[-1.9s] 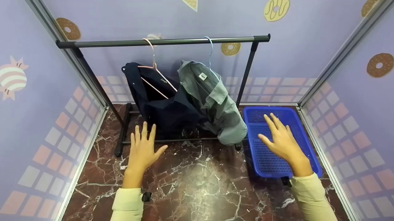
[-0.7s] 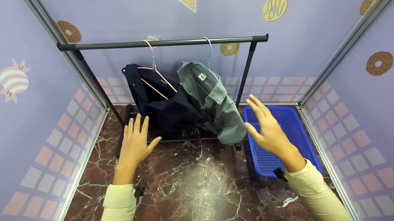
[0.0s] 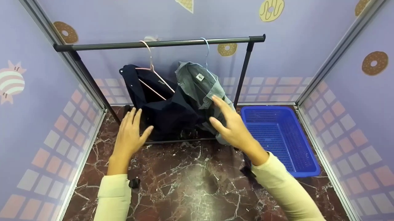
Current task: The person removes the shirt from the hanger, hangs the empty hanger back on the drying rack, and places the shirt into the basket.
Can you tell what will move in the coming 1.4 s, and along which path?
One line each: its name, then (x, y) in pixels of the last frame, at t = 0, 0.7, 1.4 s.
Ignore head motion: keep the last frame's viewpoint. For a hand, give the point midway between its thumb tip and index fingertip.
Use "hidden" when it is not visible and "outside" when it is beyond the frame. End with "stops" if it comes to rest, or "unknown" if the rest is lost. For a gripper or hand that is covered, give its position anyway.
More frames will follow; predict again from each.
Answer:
left hand: (145, 116) (140, 108) (140, 101)
right hand: (209, 105) (186, 93) (173, 91)

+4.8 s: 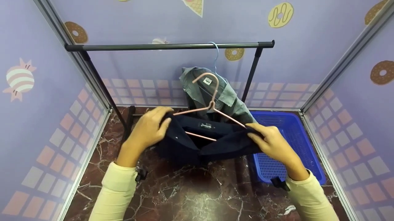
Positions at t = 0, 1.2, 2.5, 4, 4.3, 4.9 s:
navy blue shirt: (205, 144) (215, 156) (214, 157) (210, 149) stops
pink hanger: (209, 120) (230, 132) (229, 132) (220, 132) (220, 133) (217, 132)
left hand: (169, 112) (189, 132) (192, 130) (212, 121) stops
right hand: (244, 128) (259, 136) (257, 138) (249, 138) stops

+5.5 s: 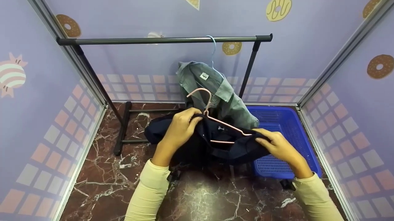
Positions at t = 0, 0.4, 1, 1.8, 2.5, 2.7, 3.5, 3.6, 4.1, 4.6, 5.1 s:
navy blue shirt: (203, 142) (204, 143) (204, 144) (201, 146) (201, 147) stops
pink hanger: (206, 125) (203, 124) (201, 122) (202, 123) (203, 124) (204, 124) (210, 126) (211, 126) (212, 126) (210, 126) (214, 124)
right hand: (251, 133) (254, 133) (256, 136) (241, 144) (244, 147) (248, 143) (242, 138) (240, 139) (237, 139) (237, 139) (241, 138)

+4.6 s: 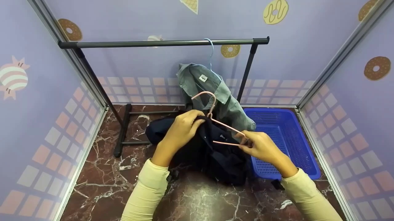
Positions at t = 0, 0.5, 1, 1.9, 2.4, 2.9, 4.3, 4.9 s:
navy blue shirt: (201, 150) (198, 150) (196, 151) (193, 152) stops
pink hanger: (209, 127) (213, 126) (216, 125) (224, 126) (231, 122) (229, 122) (222, 124) (221, 123)
left hand: (202, 116) (196, 116) (187, 116) (172, 125) (172, 133) (171, 134) (133, 85) (105, 47)
right hand: (236, 140) (240, 140) (244, 139) (254, 140) (256, 140) (254, 141) (248, 142) (247, 142)

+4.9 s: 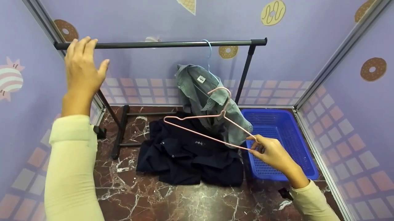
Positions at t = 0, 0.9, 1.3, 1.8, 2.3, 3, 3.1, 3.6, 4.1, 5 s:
pink hanger: (219, 125) (214, 120) (206, 110) (191, 93) (166, 80) (147, 75) (142, 75) (138, 79) (136, 81) (133, 84)
left hand: (102, 49) (100, 42) (100, 43) (100, 42) (100, 42) (100, 43) (100, 42) (100, 43) (101, 43) (130, 46)
right hand: (245, 143) (242, 138) (236, 131) (224, 116) (200, 104) (181, 93) (179, 92) (172, 100) (170, 105) (192, 104)

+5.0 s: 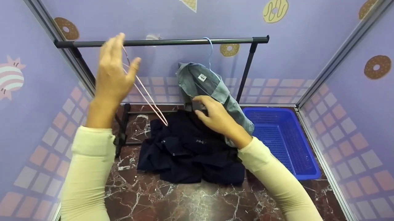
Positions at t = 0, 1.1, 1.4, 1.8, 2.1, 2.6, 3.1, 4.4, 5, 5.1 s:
left hand: (130, 44) (191, 120) (185, 121) (172, 121) (168, 121) (168, 121) (172, 121) (184, 135) (192, 138) (192, 139)
right hand: (193, 102) (214, 145) (213, 149) (212, 150) (211, 150) (210, 150) (212, 149) (210, 140) (205, 137) (205, 137)

